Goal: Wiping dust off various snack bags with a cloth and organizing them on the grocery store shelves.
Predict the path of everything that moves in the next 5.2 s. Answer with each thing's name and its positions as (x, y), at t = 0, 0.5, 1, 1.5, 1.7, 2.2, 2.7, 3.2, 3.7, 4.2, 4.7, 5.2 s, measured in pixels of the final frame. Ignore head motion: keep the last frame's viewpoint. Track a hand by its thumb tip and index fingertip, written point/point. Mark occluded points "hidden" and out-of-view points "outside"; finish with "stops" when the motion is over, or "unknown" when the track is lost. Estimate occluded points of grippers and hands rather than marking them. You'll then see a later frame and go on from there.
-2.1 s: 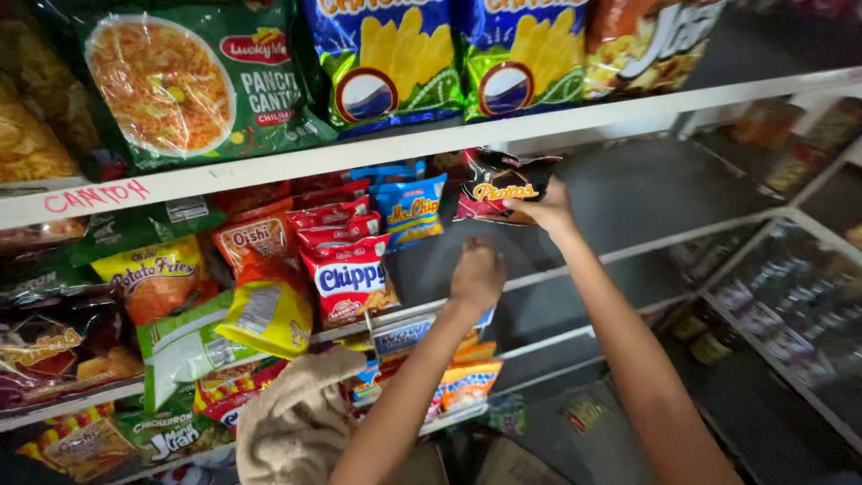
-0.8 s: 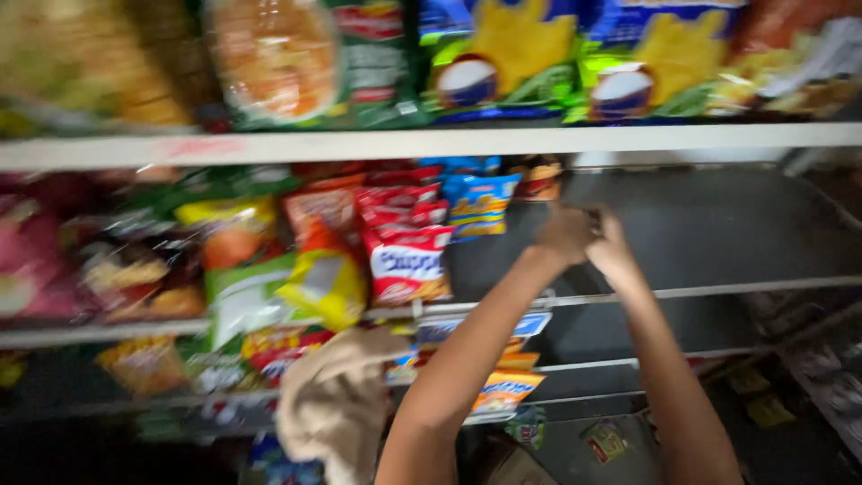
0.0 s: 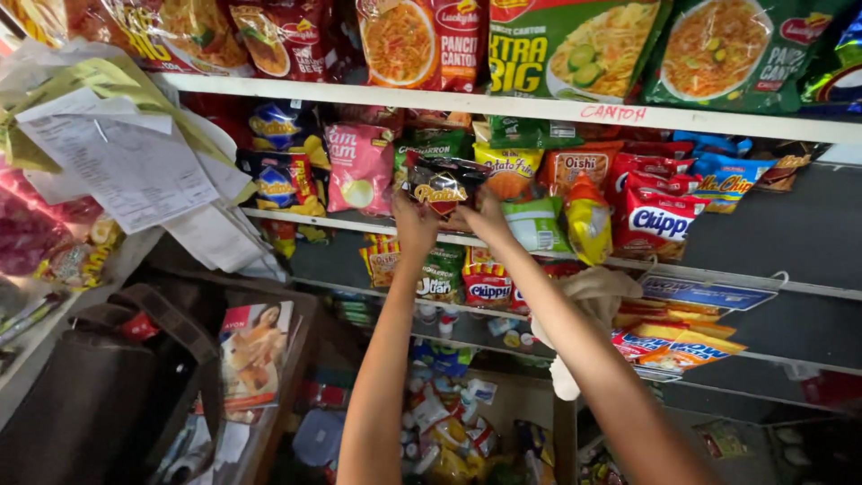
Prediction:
black and red Piattos bag: (442, 186) (475, 255) (491, 337) (521, 405) (535, 438) (508, 454) (489, 405) (505, 415) (500, 398) (499, 404) (508, 401) (526, 437)
beige cloth: (586, 310) (586, 310) (587, 344) (533, 407) (551, 361) (558, 416) (545, 390) (530, 364) (543, 382) (531, 382) (592, 373) (542, 356)
left hand: (428, 205)/(398, 186) (474, 271)/(446, 233) (464, 333)/(469, 333) (518, 418)/(514, 396) (517, 427)/(516, 407) (497, 418)/(502, 398) (451, 374)/(464, 360) (484, 380)/(512, 363) (462, 386)/(504, 372) (459, 385)/(497, 365) (487, 399)/(481, 378) (527, 444)/(513, 413)
right hand: (458, 205)/(478, 179) (521, 250)/(523, 247) (601, 336)/(607, 323) (521, 396)/(520, 370) (575, 366)/(571, 347) (535, 415)/(536, 393) (559, 418)/(560, 408) (542, 379)/(557, 343) (550, 387)/(551, 351) (549, 399)/(562, 383) (610, 399)/(613, 390) (553, 360)/(552, 343)

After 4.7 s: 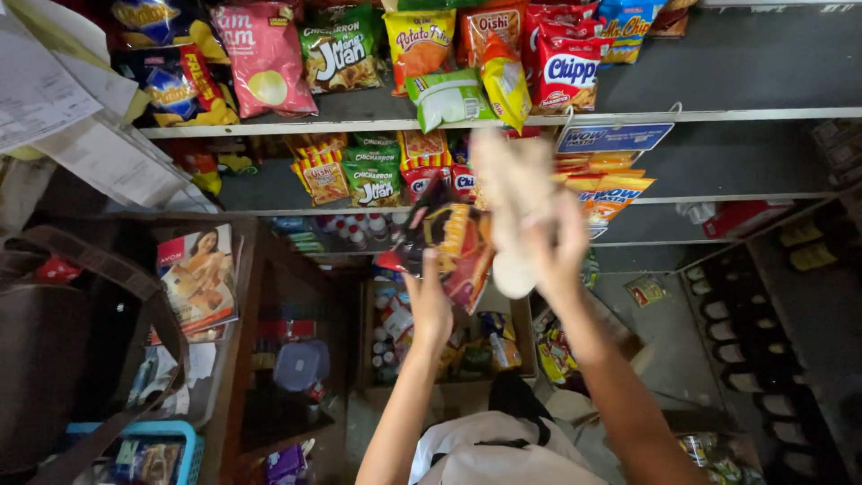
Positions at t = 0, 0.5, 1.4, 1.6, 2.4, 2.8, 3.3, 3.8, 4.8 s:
black and red Piattos bag: (444, 247) (463, 265) (468, 252) (458, 262) (464, 268) (478, 211) (490, 195) (482, 251) (454, 219)
beige cloth: (515, 202) (470, 200) (501, 216) (500, 217) (481, 226) (477, 231) (478, 222) (506, 195) (571, 199)
left hand: (427, 253)/(421, 240) (468, 279)/(451, 256) (398, 246)/(400, 230) (417, 259)/(433, 245) (454, 250)/(457, 239) (448, 252)/(457, 241) (453, 242)/(463, 232) (458, 244)/(471, 244) (417, 224)/(429, 218)
right hand: (533, 220)/(534, 212) (480, 201)/(477, 186) (494, 243)/(498, 222) (488, 248)/(494, 209) (507, 207)/(500, 174) (463, 242)/(447, 218) (464, 252)/(449, 222) (509, 183)/(512, 164) (573, 219)/(565, 223)

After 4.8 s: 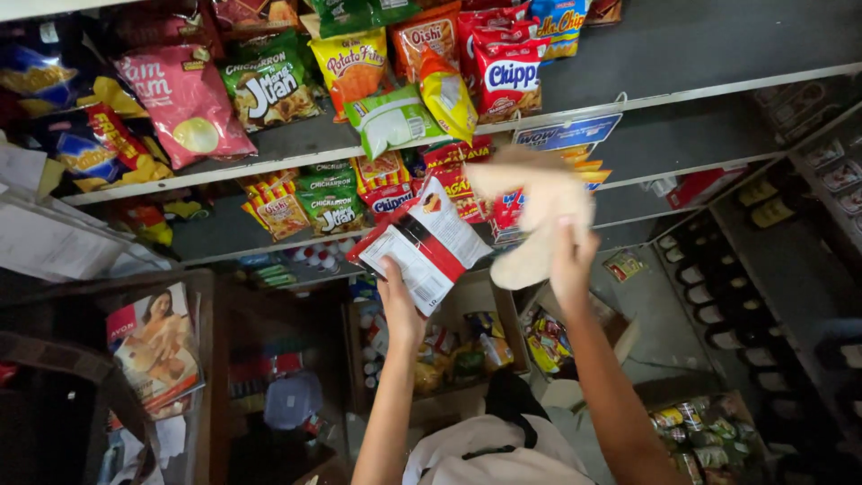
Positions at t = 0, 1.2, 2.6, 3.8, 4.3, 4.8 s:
black and red Piattos bag: (422, 248) (431, 266) (610, 148) (610, 13) (616, 16) (607, 15)
beige cloth: (536, 209) (479, 244) (468, 194) stops
left hand: (383, 260)/(396, 250) (442, 271)/(439, 251) (584, 144)/(567, 130) (618, 49)/(605, 29) (628, 64)/(622, 31) (529, 124)/(536, 104)
right hand: (541, 231)/(534, 236) (485, 287)/(489, 238) (619, 180)/(620, 155) (624, 36)/(644, 3) (625, 40)/(630, 29) (533, 104)/(526, 90)

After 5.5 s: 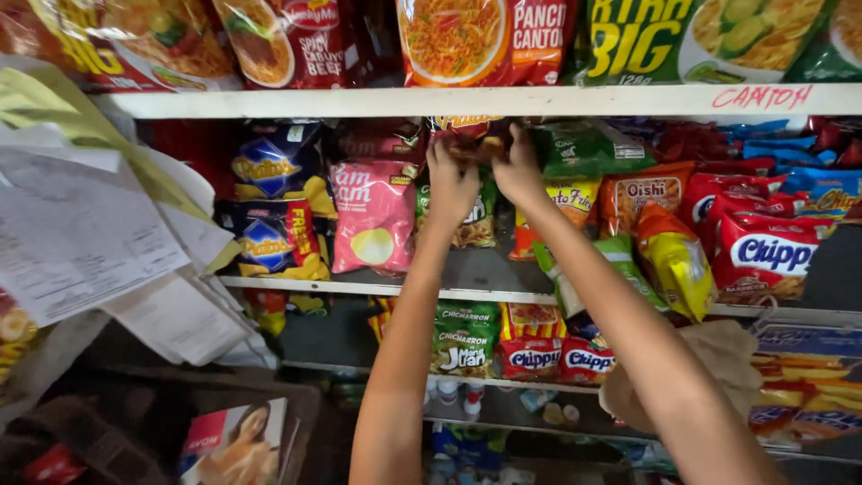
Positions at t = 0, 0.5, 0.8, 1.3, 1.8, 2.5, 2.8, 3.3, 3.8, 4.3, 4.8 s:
black and red Piattos bag: (466, 135) (470, 151) (517, 223) (630, 433) (668, 449) outside outside outside outside outside outside
beige cloth: (687, 377) (687, 377) (687, 377) (683, 368) (795, 395) (787, 415) outside (797, 478) outside outside (808, 478)
left hand: (469, 163)/(445, 137) (476, 167)/(432, 129) (479, 239)/(447, 214) (562, 401)/(545, 374) (555, 406)/(561, 390) outside outside outside outside/(645, 476) (593, 480)/(614, 469) (566, 464)/(603, 447)
right hand: (494, 149)/(513, 118) (492, 141)/(509, 122) (545, 238)/(551, 225) (688, 373)/(717, 334) (840, 424)/(855, 409) outside/(861, 438) outside outside/(818, 459) outside outside/(705, 472) outside

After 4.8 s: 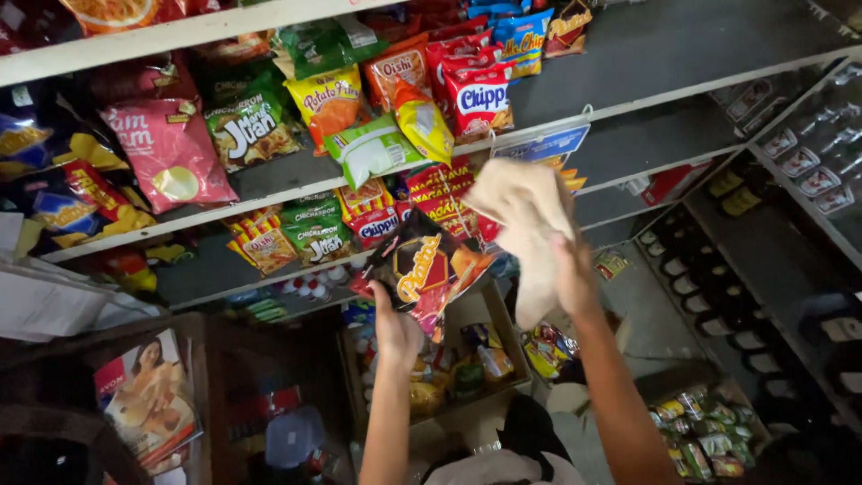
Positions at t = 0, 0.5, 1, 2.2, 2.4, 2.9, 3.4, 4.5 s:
black and red Piattos bag: (424, 272) (431, 256) (434, 289) (442, 277) (454, 257) (452, 261) hidden (471, 285)
beige cloth: (528, 226) (419, 306) (447, 267) (458, 251) (491, 241) (551, 230) (447, 266) (476, 222)
left hand: (374, 281)/(404, 261) (401, 287)/(419, 281) (386, 294)/(417, 270) (400, 302)/(430, 268) (419, 299)/(420, 264) (423, 279)/(425, 261) (456, 301)/(455, 290) (444, 296)/(447, 278)
right hand: (556, 237)/(535, 236) (425, 319)/(410, 290) (468, 267)/(466, 239) (431, 313)/(455, 261) (461, 273)/(468, 247) (533, 236)/(533, 228) (454, 274)/(445, 256) (515, 234)/(517, 208)

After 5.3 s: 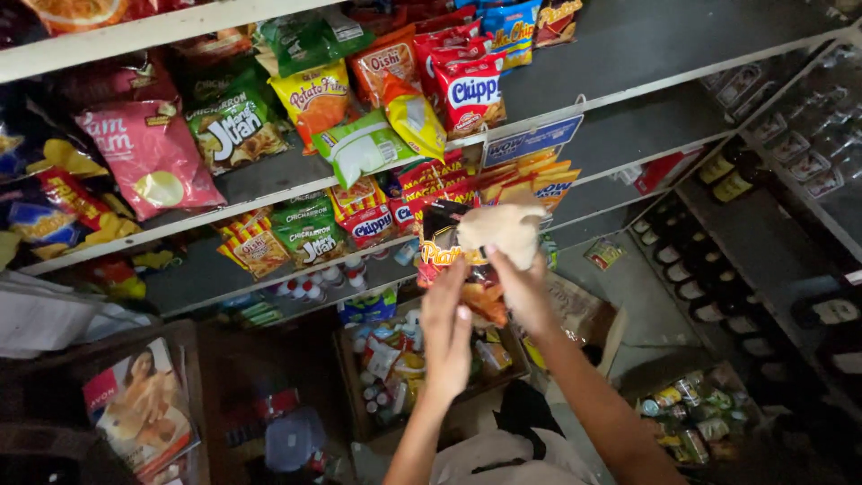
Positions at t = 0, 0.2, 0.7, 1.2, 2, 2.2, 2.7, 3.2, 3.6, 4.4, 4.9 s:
black and red Piattos bag: (458, 261) (473, 280) (450, 298) (443, 277) (509, 205) (554, 156) (613, 27) (583, 20) (579, 10) (571, 26) (554, 5)
beige cloth: (502, 233) (516, 232) (483, 244) (467, 161) (440, 200) stops
left hand: (465, 309)/(460, 261) (428, 279)/(398, 256) (428, 278)/(431, 268) (398, 280)/(418, 282) (461, 212)/(461, 201) (502, 159)/(503, 153) (588, 67)/(576, 46) (579, 61)/(561, 32) (576, 56)/(555, 31) (577, 72)/(568, 62) (457, 143)/(442, 119)
right hand: (491, 250)/(498, 229) (505, 253)/(512, 225) (492, 295)/(481, 260) (472, 168)/(483, 150) (528, 216)/(525, 190) (572, 188)/(569, 163) (619, 49)/(621, 35) (574, 61)/(604, 23) (583, 32)/(587, 39) (570, 55)/(560, 66) (445, 149)/(439, 137)

